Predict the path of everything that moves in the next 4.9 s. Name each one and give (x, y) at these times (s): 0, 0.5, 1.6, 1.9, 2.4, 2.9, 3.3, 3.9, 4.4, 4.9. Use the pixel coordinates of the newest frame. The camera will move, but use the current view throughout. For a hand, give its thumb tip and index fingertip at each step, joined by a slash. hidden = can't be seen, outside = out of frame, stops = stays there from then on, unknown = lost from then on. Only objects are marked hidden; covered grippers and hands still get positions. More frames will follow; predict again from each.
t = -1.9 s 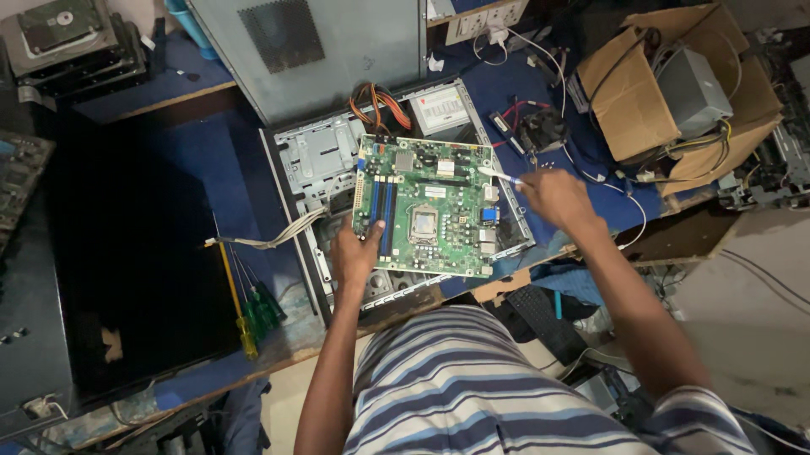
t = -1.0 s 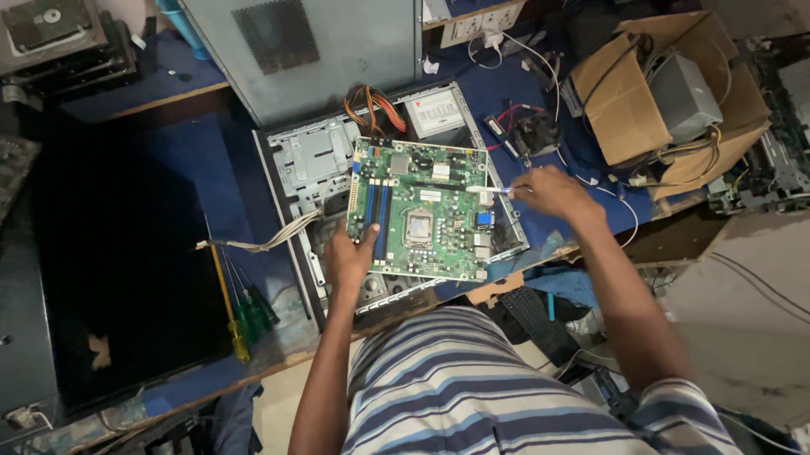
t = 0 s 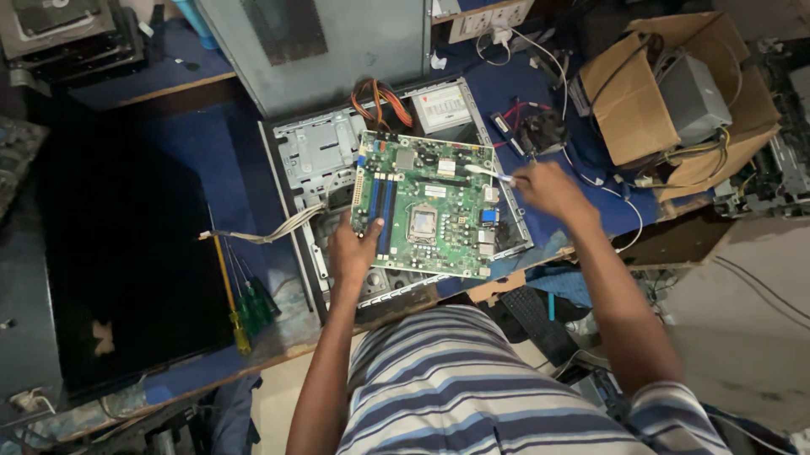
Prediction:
white and blue toothbrush: (500, 176) (503, 174) (509, 183) (502, 167) (513, 166) (521, 167) (524, 173) (516, 161) (517, 166) (509, 173)
right hand: (518, 183)/(514, 179) (519, 181)/(513, 173) (521, 190)/(521, 190) (518, 171)/(516, 169) (530, 169)/(528, 168) (534, 172)/(533, 166) (536, 177)/(535, 177) (529, 168)/(529, 169) (530, 174)/(529, 174) (525, 179)/(523, 171)

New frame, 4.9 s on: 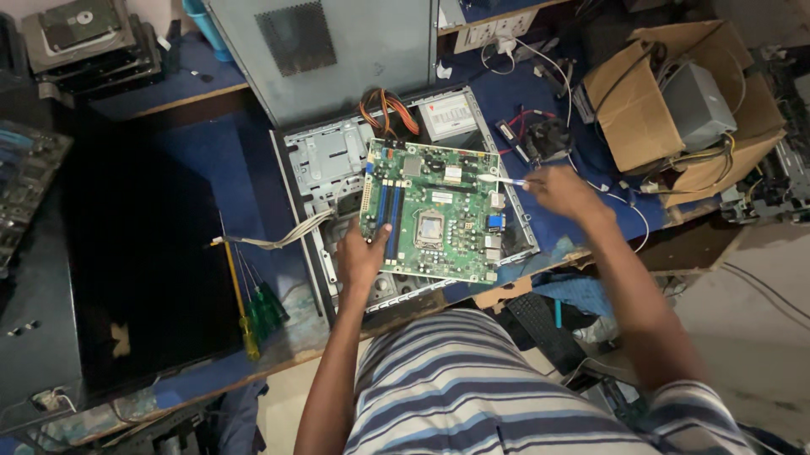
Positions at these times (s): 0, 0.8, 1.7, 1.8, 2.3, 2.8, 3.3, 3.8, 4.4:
white and blue toothbrush: (514, 182) (520, 183) (530, 185) (527, 196) (516, 186) (520, 187) (496, 188) (502, 216) (514, 191)
right hand: (529, 188)/(528, 181) (532, 186)/(526, 180) (540, 189)/(536, 183) (537, 203)/(534, 194) (529, 194)/(528, 190) (531, 195)/(529, 189) (506, 203)/(508, 200) (521, 234)/(522, 227) (532, 191)/(526, 184)

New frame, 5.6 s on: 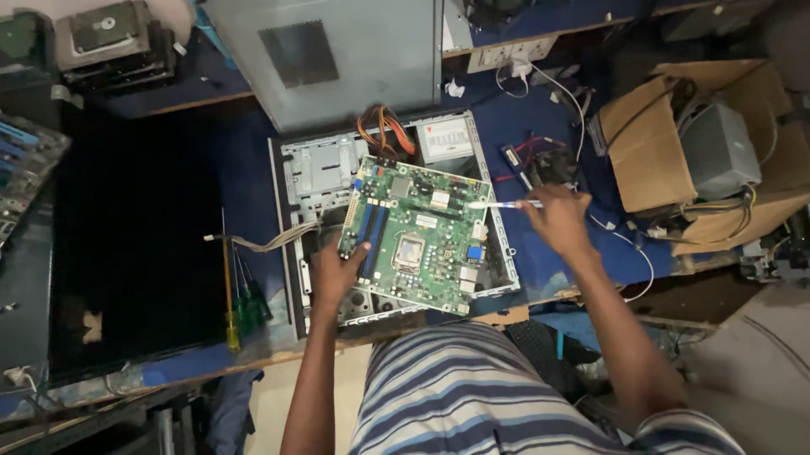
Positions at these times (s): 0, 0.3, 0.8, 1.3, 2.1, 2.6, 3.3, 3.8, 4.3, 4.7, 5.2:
white and blue toothbrush: (506, 205) (507, 216) (486, 197) (486, 197) (500, 199) (491, 199) (495, 197) (498, 198) (511, 201) (493, 187) (485, 185)
left hand: (368, 245)/(355, 232) (366, 238)/(350, 223) (365, 235)/(348, 220) stops
right hand: (520, 208)/(528, 205) (521, 217)/(526, 214) (498, 202)/(507, 205) (494, 200)/(504, 203) (509, 201)/(520, 205) (497, 199)/(511, 204) (502, 199)/(524, 199) (505, 200)/(527, 201) (519, 203)/(542, 207) (503, 189)/(526, 189) (492, 188)/(512, 188)

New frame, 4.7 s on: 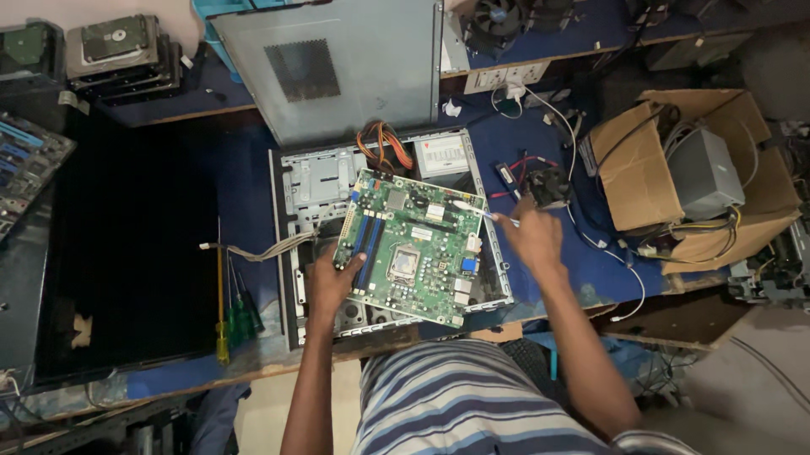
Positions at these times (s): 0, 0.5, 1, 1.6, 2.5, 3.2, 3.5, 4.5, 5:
white and blue toothbrush: (489, 215) (481, 213) (487, 211) (510, 215) (494, 164) (456, 185) (489, 199) (480, 206) (484, 212)
left hand: (363, 256)/(346, 240) (366, 258)/(347, 241) (365, 260)/(349, 245) (365, 259)/(349, 240) (354, 300)/(314, 294) (390, 311)/(361, 285) (374, 274)/(351, 246) (358, 250)/(339, 229) (359, 251)/(341, 228)
right hand: (498, 218)/(520, 217) (488, 216)/(507, 216) (495, 213)/(516, 214) (517, 221)/(528, 218) (486, 178)/(489, 186) (463, 208)/(462, 193) (484, 225)/(491, 213) (480, 229)/(484, 228) (487, 236)/(490, 235)

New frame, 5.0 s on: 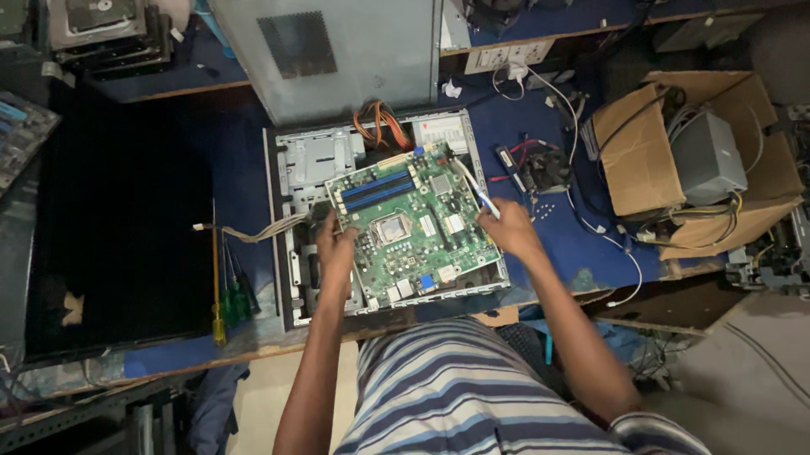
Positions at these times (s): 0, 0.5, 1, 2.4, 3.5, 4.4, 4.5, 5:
white and blue toothbrush: (480, 191) (486, 198) (486, 207) (476, 183) (506, 236) (501, 234) (502, 235) (506, 242)
left hand: (353, 228)/(335, 205) (365, 236)/(336, 206) (366, 234)/(346, 201) (364, 240)/(330, 215) (376, 237)/(328, 211) stops
right hand: (482, 215)/(485, 214) (481, 221)/(487, 222) (484, 231)/(491, 230) (476, 206)/(480, 204) (520, 255)/(513, 233) (519, 250)/(505, 229) (524, 257)/(510, 235) (523, 258)/(514, 238)

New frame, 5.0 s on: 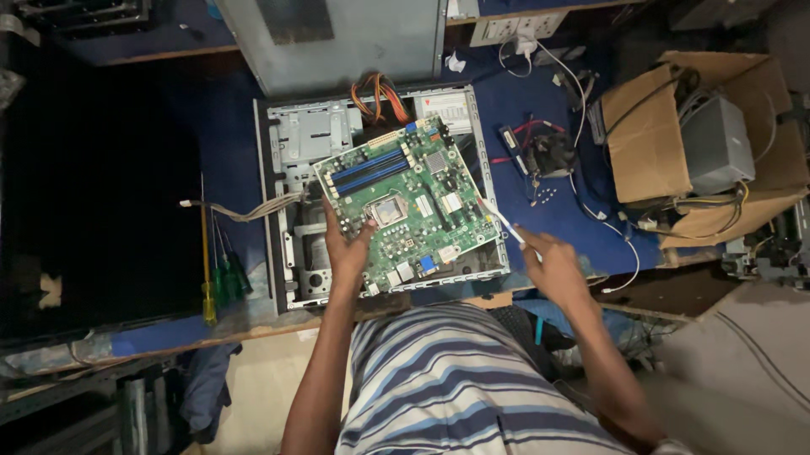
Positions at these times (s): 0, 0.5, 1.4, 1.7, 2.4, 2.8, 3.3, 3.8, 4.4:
white and blue toothbrush: (509, 227) (509, 225) (499, 199) (514, 219) (511, 207) (501, 218) (500, 203) (498, 195) (501, 215)
right hand: (526, 245)/(517, 224) (530, 244)/(518, 224) (519, 217)/(506, 195) (537, 236)/(521, 214) (541, 220)/(521, 203) (528, 237)/(510, 218) (530, 216)/(507, 201) (527, 211)/(507, 193) (518, 233)/(504, 211)

